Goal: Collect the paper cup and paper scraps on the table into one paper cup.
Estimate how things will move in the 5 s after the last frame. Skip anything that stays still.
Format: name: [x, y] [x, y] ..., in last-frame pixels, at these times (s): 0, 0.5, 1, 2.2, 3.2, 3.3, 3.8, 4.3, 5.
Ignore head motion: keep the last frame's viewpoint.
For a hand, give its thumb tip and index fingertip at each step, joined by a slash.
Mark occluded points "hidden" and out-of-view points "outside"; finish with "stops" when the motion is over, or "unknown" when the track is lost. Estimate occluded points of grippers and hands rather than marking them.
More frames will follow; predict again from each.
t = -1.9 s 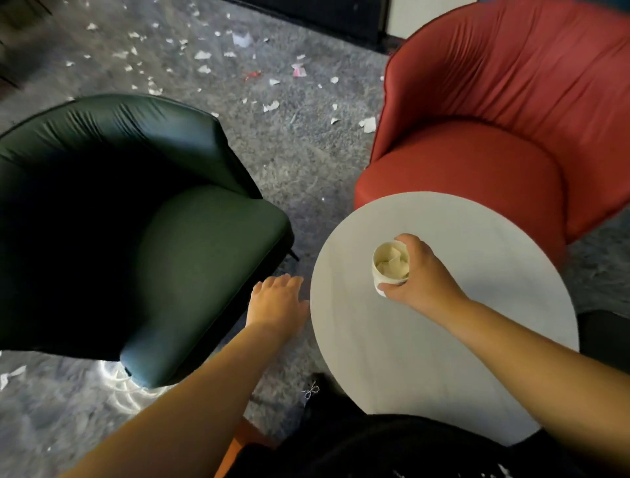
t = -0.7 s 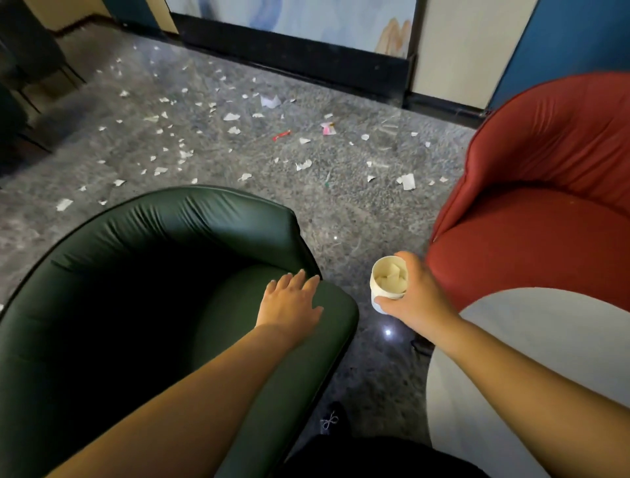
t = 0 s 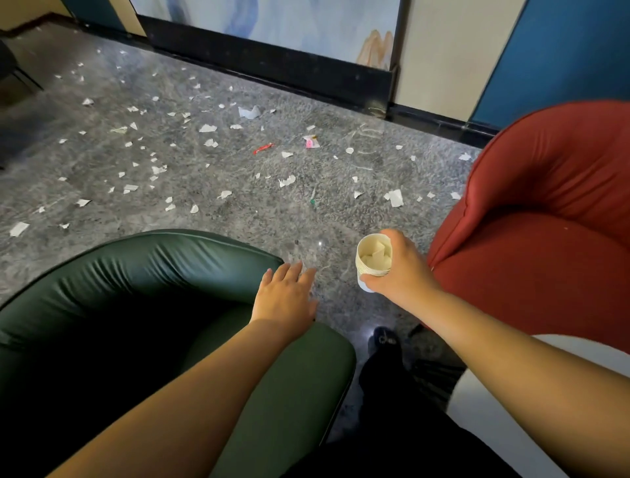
paper cup stack holding scraps: [374, 258] [379, 144] [336, 112] [190, 37] [85, 25] [76, 24] [28, 13] outside outside
left hand: [317, 294]/[311, 260] [334, 184]/[323, 165] [300, 150]/[284, 139] [170, 73]/[158, 74] [72, 56]/[62, 56] [65, 55]/[56, 56] [19, 42]/[9, 43] outside outside
right hand: [360, 277]/[379, 234] [373, 158]/[379, 126] [333, 125]/[331, 99] [191, 44]/[184, 29] [86, 31]/[81, 18] [77, 30]/[71, 18] [29, 19]/[23, 9] outside outside

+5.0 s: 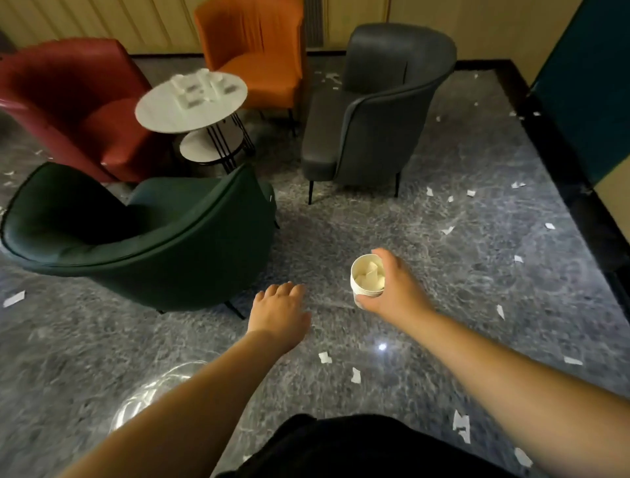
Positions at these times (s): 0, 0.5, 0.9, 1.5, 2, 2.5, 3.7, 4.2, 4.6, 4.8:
paper cup stack holding scraps: [368, 276] [342, 172] [334, 119] [289, 68] [246, 57] [218, 55] [210, 71] [206, 74] [212, 75] [213, 74]
empty paper cup: [183, 98] [183, 98] [183, 98] [183, 98] [183, 98] [183, 98] [184, 96] [170, 64] [182, 80] [184, 78]
left hand: [309, 305]/[303, 281] [300, 199]/[294, 186] [300, 147]/[295, 137] [261, 93]/[251, 86] [220, 89]/[210, 85] [188, 80]/[175, 78] [185, 99]/[184, 90] [174, 69]/[167, 56] [184, 84]/[181, 74] [186, 81]/[182, 72]
right hand: [356, 296]/[372, 250] [333, 186]/[342, 153] [326, 130]/[334, 105] [287, 77]/[285, 58] [245, 66]/[241, 48] [217, 62]/[211, 48] [207, 77]/[210, 67] [201, 79]/[208, 68] [206, 80]/[213, 70] [207, 79]/[214, 69]

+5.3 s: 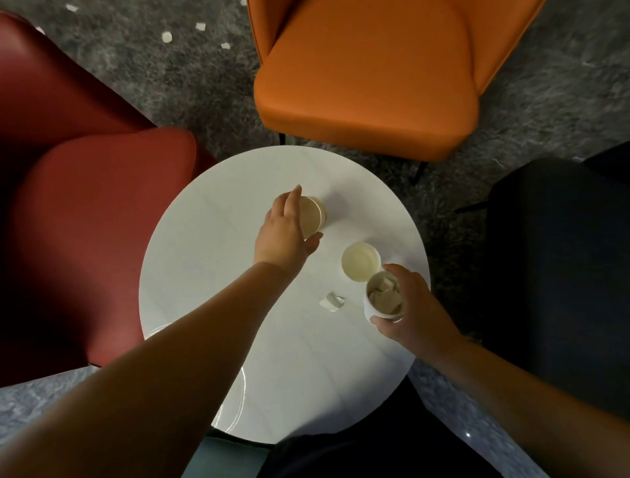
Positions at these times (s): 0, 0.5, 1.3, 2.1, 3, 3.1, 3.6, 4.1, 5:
paper cup stack holding scraps: [384, 296] [395, 300] [410, 303] [362, 266] [349, 264] [351, 263] [349, 258] [344, 253] [359, 262]
empty paper cup: [307, 216] [324, 212] [361, 265] hidden hidden hidden hidden hidden hidden
white paper scrap: [247, 305] [247, 305] [247, 305] [247, 305] [319, 259] [341, 260] hidden hidden hidden
left hand: [319, 235]/[295, 186] [342, 226]/[310, 181] [362, 289]/[358, 233] [251, 310]/[234, 286] [316, 261]/[312, 262] [333, 262]/[333, 260] [289, 258]/[281, 244] [290, 261]/[290, 259] [333, 307]/[332, 294]
right hand: [368, 319]/[383, 267] [378, 322]/[394, 269] [396, 324]/[410, 270] [351, 288]/[360, 235] [337, 288]/[350, 237] [337, 285]/[349, 234] [339, 281]/[350, 231] [335, 278]/[344, 226] [347, 285]/[358, 233]

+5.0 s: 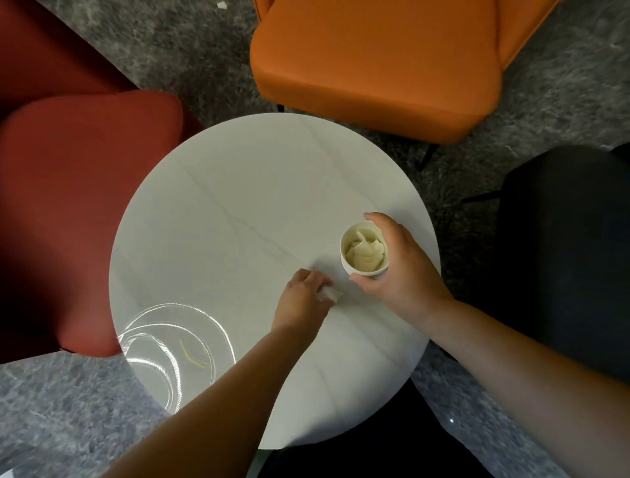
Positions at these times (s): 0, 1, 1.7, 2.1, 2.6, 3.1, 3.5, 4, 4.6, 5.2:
paper cup stack holding scraps: [364, 249] [363, 256] [385, 237] [457, 192] [474, 167] [433, 59] outside outside outside outside
white paper scrap: [331, 293] [353, 255] hidden hidden hidden hidden hidden hidden hidden hidden
left hand: [331, 300]/[330, 285] [339, 256]/[343, 250] [275, 282]/[261, 253] [342, 281]/[313, 250] [348, 274]/[306, 239] [338, 173]/[293, 146] [320, 27]/[273, 19] outside outside outside
right hand: [348, 276]/[365, 216] [351, 280]/[363, 221] [366, 266]/[387, 195] [443, 229]/[449, 145] [459, 212]/[462, 114] [425, 105]/[419, 10] outside outside outside outside

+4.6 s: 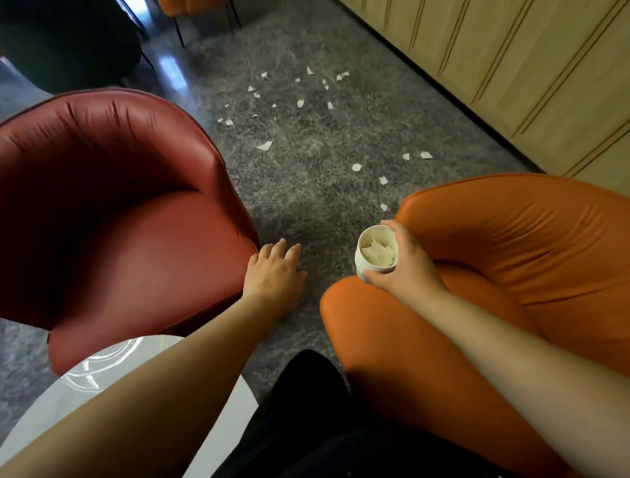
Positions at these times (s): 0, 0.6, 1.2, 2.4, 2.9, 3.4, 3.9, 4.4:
paper cup stack holding scraps: [377, 250] [325, 156] [295, 88] outside outside outside outside outside
left hand: [303, 267]/[295, 238] [274, 167]/[274, 149] [260, 104]/[261, 90] [198, 14]/[192, 9] outside outside outside outside
right hand: [362, 274]/[380, 224] [311, 172]/[330, 137] [283, 100]/[299, 71] outside outside outside outside outside

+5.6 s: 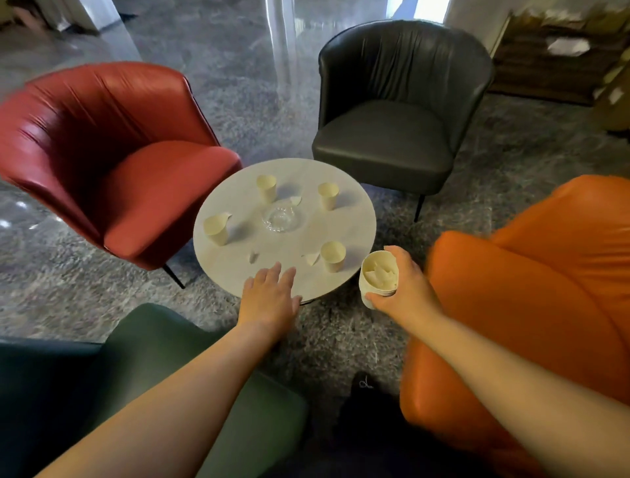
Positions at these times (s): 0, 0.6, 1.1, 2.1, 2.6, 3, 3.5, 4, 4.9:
paper cup stack holding scraps: [379, 276] [356, 223] [337, 214] [321, 222] [312, 206] [314, 203] [325, 204] [332, 204] [341, 200]
empty paper cup: [334, 255] [334, 255] [320, 252] hidden hidden hidden hidden hidden hidden
empty paper cup: [217, 230] [217, 230] [217, 230] [217, 230] [222, 229] [249, 176] [267, 168] [283, 185] [317, 196]
left hand: [301, 292]/[292, 263] [336, 274]/[317, 248] [330, 252]/[318, 242] [242, 228]/[228, 211] [226, 233]/[219, 215] [255, 184]/[241, 162] [272, 177]/[256, 156] [290, 192]/[282, 173] [318, 211]/[316, 183]
right hand: [366, 297]/[384, 252] [348, 240]/[356, 205] [330, 228]/[337, 198] [315, 236]/[318, 208] [308, 223]/[308, 193] [308, 218]/[313, 190] [319, 218]/[322, 193] [326, 217]/[330, 192] [334, 213]/[340, 188]

